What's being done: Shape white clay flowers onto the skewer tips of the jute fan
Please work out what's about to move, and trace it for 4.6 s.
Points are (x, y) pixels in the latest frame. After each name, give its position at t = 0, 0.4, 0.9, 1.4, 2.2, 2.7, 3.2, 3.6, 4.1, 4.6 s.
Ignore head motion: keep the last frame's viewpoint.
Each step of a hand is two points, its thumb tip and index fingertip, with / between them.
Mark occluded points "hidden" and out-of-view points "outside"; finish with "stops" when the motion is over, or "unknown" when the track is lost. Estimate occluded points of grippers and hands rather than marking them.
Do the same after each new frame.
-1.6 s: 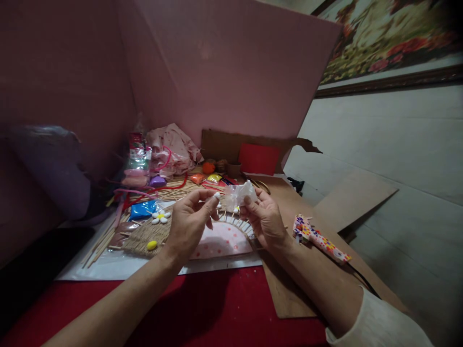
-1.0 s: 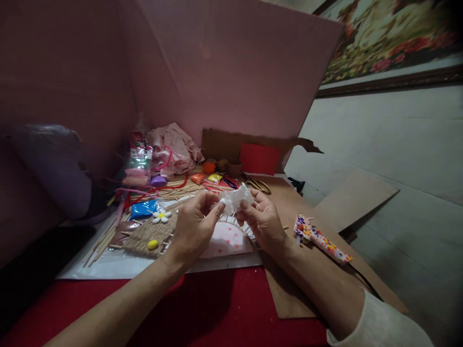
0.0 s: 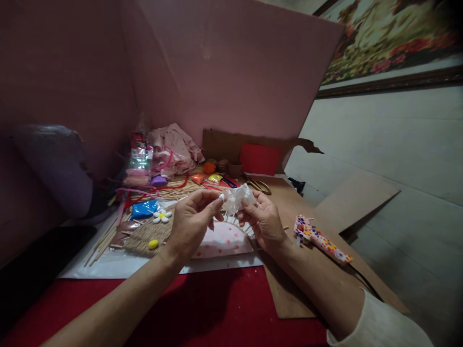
lump of white clay: (221, 197) (221, 200) (211, 206) (213, 206) hidden hidden hidden hidden hidden hidden
left hand: (226, 200)/(224, 201) (224, 201)/(222, 203) (217, 206)/(222, 206) (222, 206)/(225, 206) (221, 200)/(216, 199) (227, 204)/(222, 204) (224, 205)/(220, 202) (228, 209)/(224, 206) (230, 213)/(232, 206) (230, 214)/(235, 211)
right hand: (242, 199)/(245, 193) (242, 199)/(244, 193) (241, 201)/(244, 195) (240, 202)/(245, 194) (236, 204)/(242, 196) (234, 207)/(239, 199) (239, 203)/(245, 195) (238, 205)/(242, 197) (233, 211)/(239, 204) (231, 210)/(233, 212)

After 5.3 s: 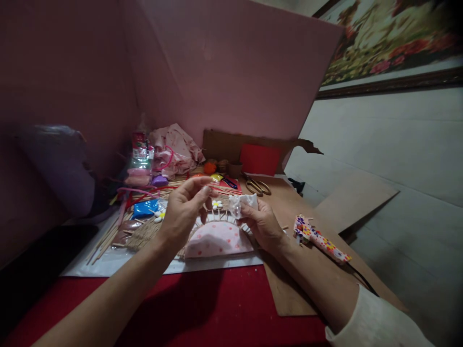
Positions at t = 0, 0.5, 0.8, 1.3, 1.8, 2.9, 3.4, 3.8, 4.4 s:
small plastic bag of white clay: (244, 204) (244, 204) (243, 204) (235, 205) (226, 217) (227, 221) (228, 224) (229, 223) (228, 227)
left hand: (213, 192)/(217, 186) (224, 199)/(224, 208) (236, 214)/(231, 219) (223, 201)/(223, 203) (221, 203)/(222, 206) (228, 205)/(226, 209) (232, 205)/(226, 209) (231, 207)/(227, 210) (228, 215)/(226, 213)
right hand: (239, 205)/(240, 205) (241, 206)/(243, 204) (240, 205)/(243, 204) (237, 211)/(245, 210) (232, 209)/(234, 208) (236, 207)/(236, 210) (236, 210)/(236, 211) (236, 207)/(237, 211) (232, 212)/(234, 214)

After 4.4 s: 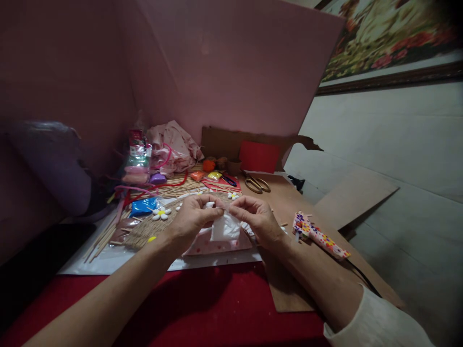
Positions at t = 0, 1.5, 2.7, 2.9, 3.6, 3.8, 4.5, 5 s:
small plastic bag of white clay: (226, 225) (226, 225) (225, 218) (225, 218) (225, 220) (227, 212) (178, 173) (178, 173)
lump of white clay: (210, 204) (209, 205) (205, 200) (204, 201) (203, 201) (201, 200) (200, 194) (213, 199)
left hand: (226, 212)/(224, 210) (230, 209)/(225, 211) (224, 201)/(218, 204) (225, 201)/(219, 206) (222, 197)/(218, 207) (214, 195)/(213, 198) (202, 181)/(210, 190) (216, 194)/(211, 189)
right hand: (230, 209)/(232, 212) (230, 209)/(232, 212) (234, 202)/(236, 210) (234, 202)/(234, 210) (231, 199)/(231, 207) (235, 193)/(239, 203) (219, 183)/(214, 185) (218, 202)/(213, 195)

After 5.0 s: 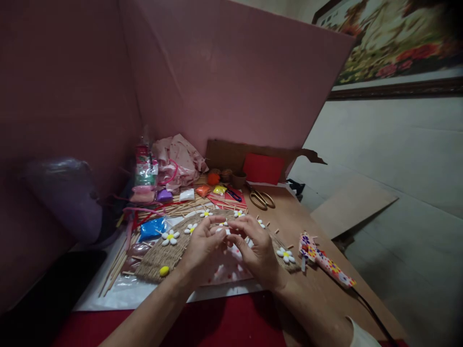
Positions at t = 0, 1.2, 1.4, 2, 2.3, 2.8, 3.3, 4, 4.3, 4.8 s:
lump of white clay: (226, 232) (230, 233) (230, 233) (237, 231) (234, 235) (235, 235) (236, 236) (229, 241) (241, 233) (243, 233)
left hand: (231, 229)/(224, 219) (231, 230)/(226, 230) (231, 232)/(225, 228) (220, 216)/(220, 221) (235, 229)/(230, 242) (232, 227)/(230, 239) (232, 227)/(233, 234) (223, 219)/(227, 228) (228, 227)/(227, 223) (232, 231)/(229, 222)
right hand: (231, 234)/(226, 227) (230, 236)/(228, 232) (231, 236)/(227, 231) (243, 227)/(234, 233) (232, 237)/(236, 233) (235, 235)/(229, 227) (239, 233)/(231, 218) (230, 243)/(226, 237) (241, 237)/(238, 230) (243, 237)/(238, 230)

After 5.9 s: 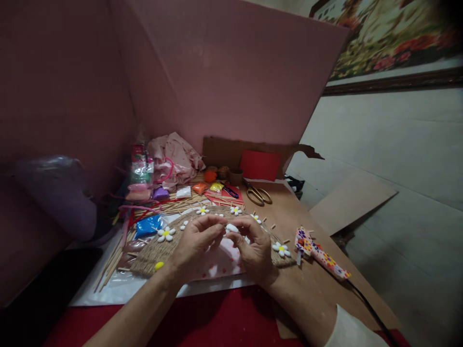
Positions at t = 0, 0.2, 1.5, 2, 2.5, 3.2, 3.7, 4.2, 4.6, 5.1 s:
tiny white clay petal: hidden hidden hidden (209, 225) (208, 226) (212, 220) (213, 223) (216, 223) (218, 224) (221, 224)
left hand: (225, 225)/(227, 223) (225, 222)/(228, 226) (227, 224)/(222, 232) (215, 216)/(214, 220) (213, 222)/(210, 214) (216, 216)/(219, 215) (218, 215)/(221, 218) (221, 220)/(216, 223) (216, 212)/(212, 226) (222, 223)/(221, 218)
right hand: (229, 232)/(230, 228) (228, 232)/(228, 227) (230, 224)/(231, 228) (234, 219)/(236, 226) stops

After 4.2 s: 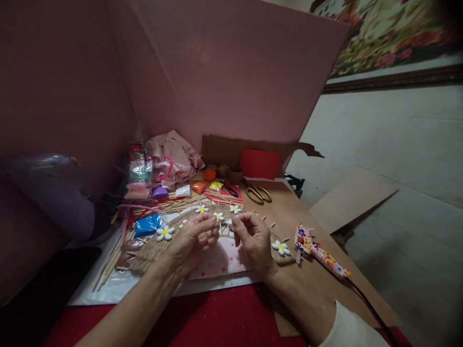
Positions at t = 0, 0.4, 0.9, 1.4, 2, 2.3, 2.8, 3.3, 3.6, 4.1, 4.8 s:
lump of white clay: (229, 222) (229, 222) (228, 223) (228, 224) (226, 228) (225, 231) stops
tiny white clay petal: (214, 222) (217, 222) (219, 223) (215, 220) (172, 247) (148, 261) (160, 248) (164, 251) (165, 253) (154, 250) (152, 265)
left hand: (219, 218)/(215, 222) (214, 211)/(211, 225) (221, 221)/(220, 217) (220, 222)/(221, 213) (168, 236)/(170, 230) (150, 265)/(152, 255) (164, 245)/(165, 247) (168, 247)/(168, 249) (169, 248)/(169, 251) (156, 248)/(158, 246) (152, 263)/(156, 260)
right hand: (234, 220)/(235, 226) (234, 220)/(235, 227) (234, 221)/(235, 227) (232, 222)/(233, 228) (230, 228)/(231, 232) (229, 230)/(230, 233) (229, 231)/(230, 234) (229, 231)/(230, 234) stops

